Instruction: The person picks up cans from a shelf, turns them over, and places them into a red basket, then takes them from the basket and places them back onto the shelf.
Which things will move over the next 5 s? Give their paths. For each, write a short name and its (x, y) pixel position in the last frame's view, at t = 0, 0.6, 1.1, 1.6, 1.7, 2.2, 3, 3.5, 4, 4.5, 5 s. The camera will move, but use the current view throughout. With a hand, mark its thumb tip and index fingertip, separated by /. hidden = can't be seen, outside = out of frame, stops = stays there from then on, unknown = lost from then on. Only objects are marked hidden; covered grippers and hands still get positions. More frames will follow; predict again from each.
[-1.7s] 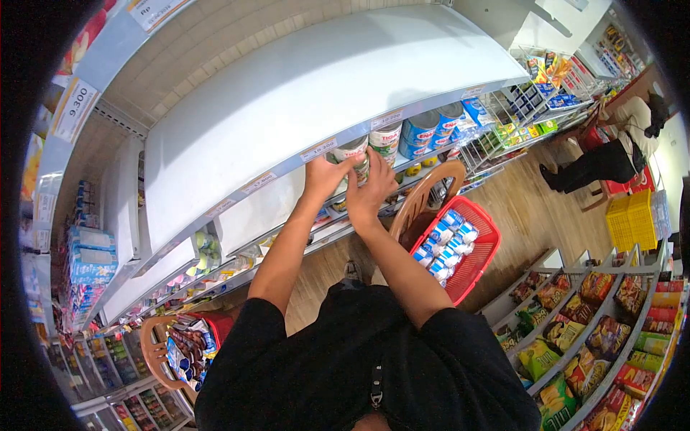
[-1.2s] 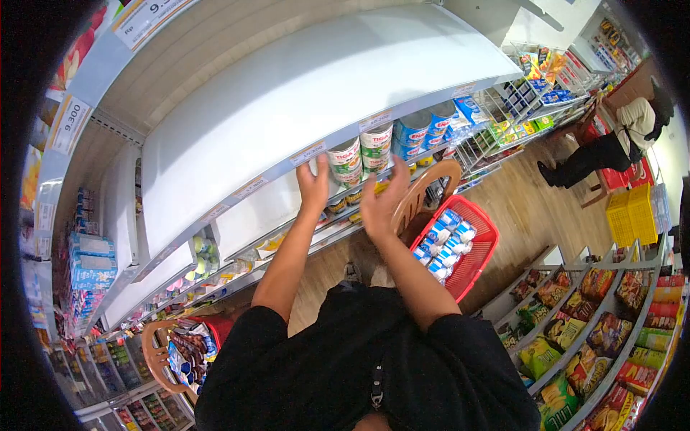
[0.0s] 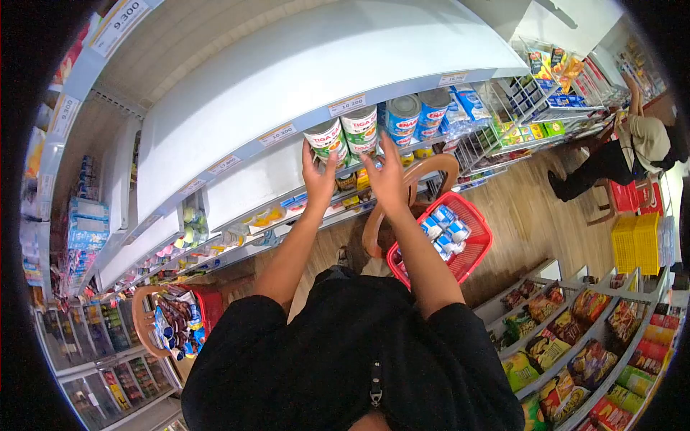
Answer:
blue and white milk can: hidden hidden hidden hidden (426, 267) (426, 267) (431, 238) (416, 272) (306, 242) (271, 171) (274, 171)
left hand: (333, 150)/(308, 134) (341, 153)/(310, 134) (340, 150)/(313, 133) (331, 167)/(308, 148) (334, 199)/(321, 182) (412, 253)/(410, 252) (434, 237)/(422, 234) (417, 280)/(410, 263) (303, 267)/(282, 228) (270, 190)/(254, 160) (275, 187)/(257, 159)
right hand: (364, 154)/(384, 130) (356, 150)/(377, 126) (350, 141)/(379, 123) (382, 201)/(404, 179) (408, 239)/(419, 225) (442, 271)/(451, 265) (436, 240)/(451, 232) (413, 286)/(432, 267) (296, 265)/(315, 240) (262, 189)/(274, 165) (271, 185)/(281, 160)

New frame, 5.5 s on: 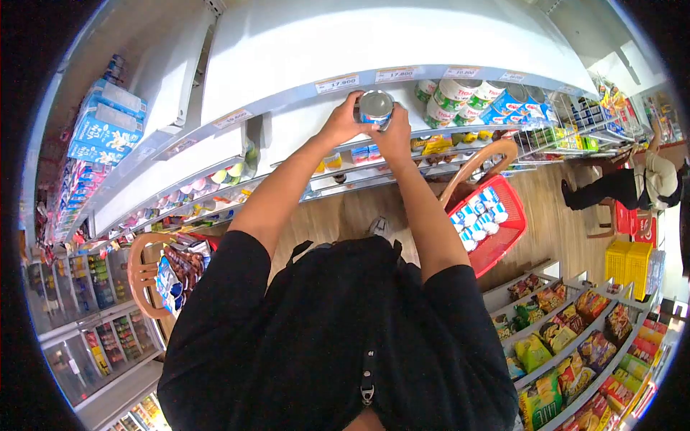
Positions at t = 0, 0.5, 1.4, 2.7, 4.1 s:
blue and white milk can: hidden (459, 239) (459, 239) (461, 238) (476, 255)
left hand: (378, 126)/(363, 90) (352, 233)/(357, 226) (475, 258)/(479, 248) (460, 240)/(462, 222) (488, 251)/(482, 248)
right hand: (369, 125)/(393, 100) (415, 253)/(436, 246) (477, 259)/(485, 251) (462, 245)/(475, 233) (473, 261)/(481, 260)

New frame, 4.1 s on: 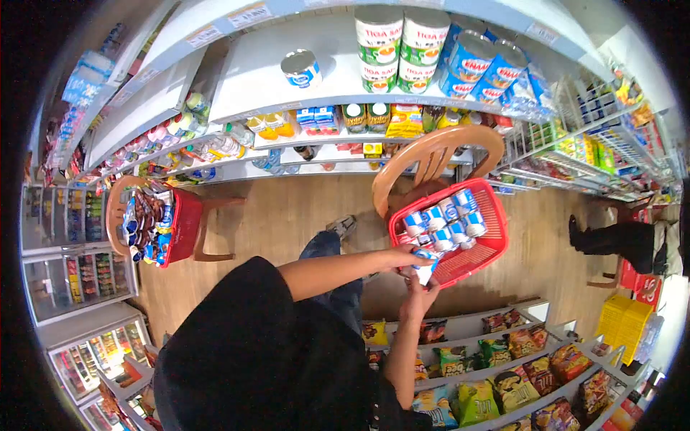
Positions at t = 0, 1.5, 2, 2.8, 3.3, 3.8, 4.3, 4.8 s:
blue and white milk can: (426, 265) (260, 82) (271, 73) stops
blue and white milk can: hidden hidden hidden hidden hidden (465, 238) (490, 225) (485, 227)
left hand: (431, 260)/(429, 257) (252, 96)/(239, 60) (269, 81)/(256, 57) (279, 87)/(264, 56) (273, 148)/(275, 127) (398, 245)/(400, 241) (469, 218)/(453, 219) (478, 221)/(471, 225)
right hand: (414, 270)/(427, 272) (247, 102)/(259, 72) (258, 91)/(281, 62) (296, 80)/(317, 49) (311, 179)/(327, 161) (419, 287)/(434, 287) (474, 237)/(494, 227) (473, 229)/(488, 228)

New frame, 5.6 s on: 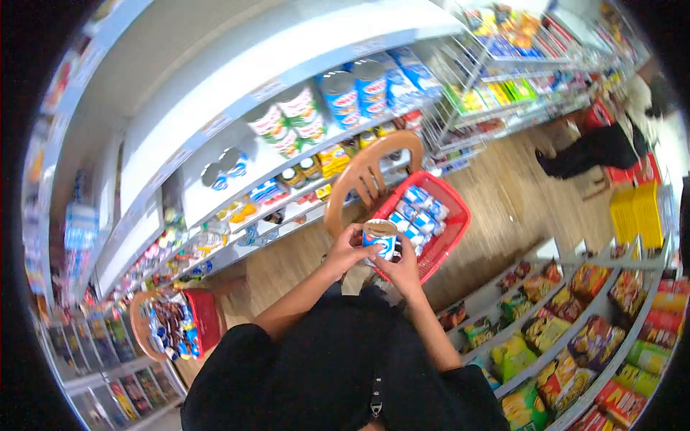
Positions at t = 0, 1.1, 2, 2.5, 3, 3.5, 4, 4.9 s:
blue and white milk can: (379, 240) (211, 162) (221, 164) (223, 159) stops
left hand: (379, 244)/(370, 227) (214, 171)/(203, 151) (215, 161)/(214, 148) (224, 167)/(216, 149) (213, 209)/(211, 203) (368, 251)/(368, 246) (395, 236)/(387, 222) (421, 226)/(410, 232)
right hand: (371, 254)/(389, 230) (210, 170)/(216, 138) (216, 166)/(223, 137) (219, 170)/(223, 135) (291, 215)/(300, 196) (411, 263)/(419, 258) (409, 246)/(422, 241) (409, 239)/(426, 234)

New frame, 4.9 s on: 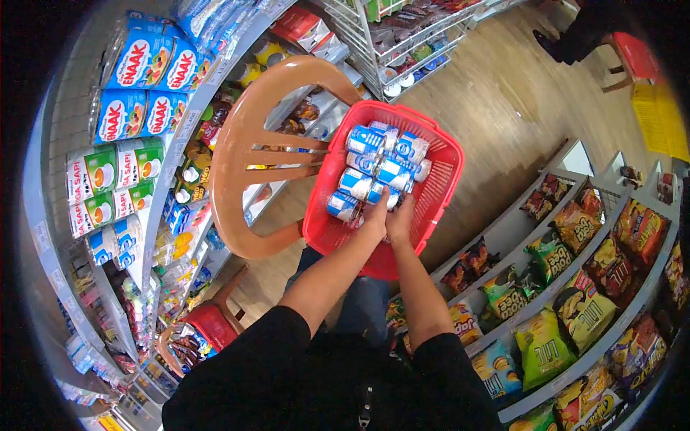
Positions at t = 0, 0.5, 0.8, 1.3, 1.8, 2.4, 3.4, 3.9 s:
blue and white milk can: (383, 195) (382, 196) (380, 204) (367, 251) (254, 322) (175, 357) (101, 285) (106, 275)
left hand: (388, 183)/(379, 190) (383, 187)/(379, 192) (382, 193)/(378, 195) (351, 245)/(362, 234) (240, 327)/(241, 290) (186, 377)/(157, 334) (105, 293)/(91, 269) (107, 282)/(98, 257)
right hand: (378, 203)/(403, 186) (374, 207)/(402, 187) (376, 212)/(399, 196) (368, 264)/(377, 252) (262, 350)/(267, 309) (195, 368)/(168, 340) (109, 285)/(94, 279) (112, 277)/(100, 270)

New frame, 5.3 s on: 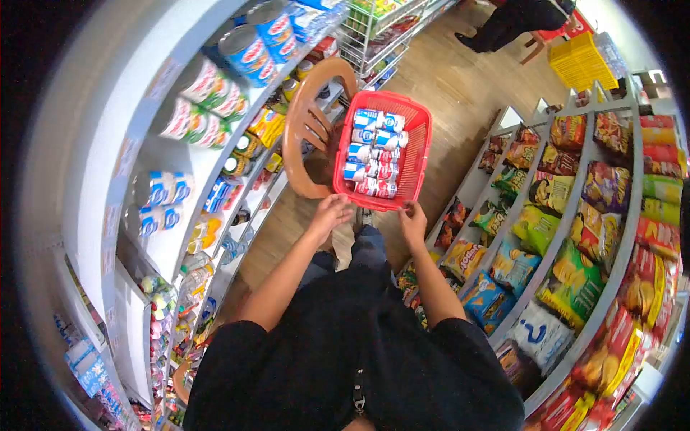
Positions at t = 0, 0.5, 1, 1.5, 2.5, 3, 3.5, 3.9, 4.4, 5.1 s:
blue and white milk can: (355, 171) (354, 169) (365, 165) (384, 158) (273, 206) (175, 215) (166, 199) (169, 196) (165, 194) hidden
left hand: (347, 196)/(347, 193) (347, 162)/(355, 166) (359, 160)/(360, 165) (373, 159)/(371, 152) (286, 222)/(244, 198) (193, 219)/(169, 218) (186, 208)/(161, 209) (189, 207)/(166, 207) (200, 221)/(182, 215) (360, 151)/(358, 161)
right hand: (400, 205)/(406, 200) (371, 179)/(366, 159) (364, 177)/(375, 159) (390, 169)/(390, 161) (281, 229)/(274, 178) (184, 227)/(175, 194) (181, 210)/(172, 174) (185, 206)/(176, 170) (216, 222)/(198, 193) (377, 170)/(379, 149)

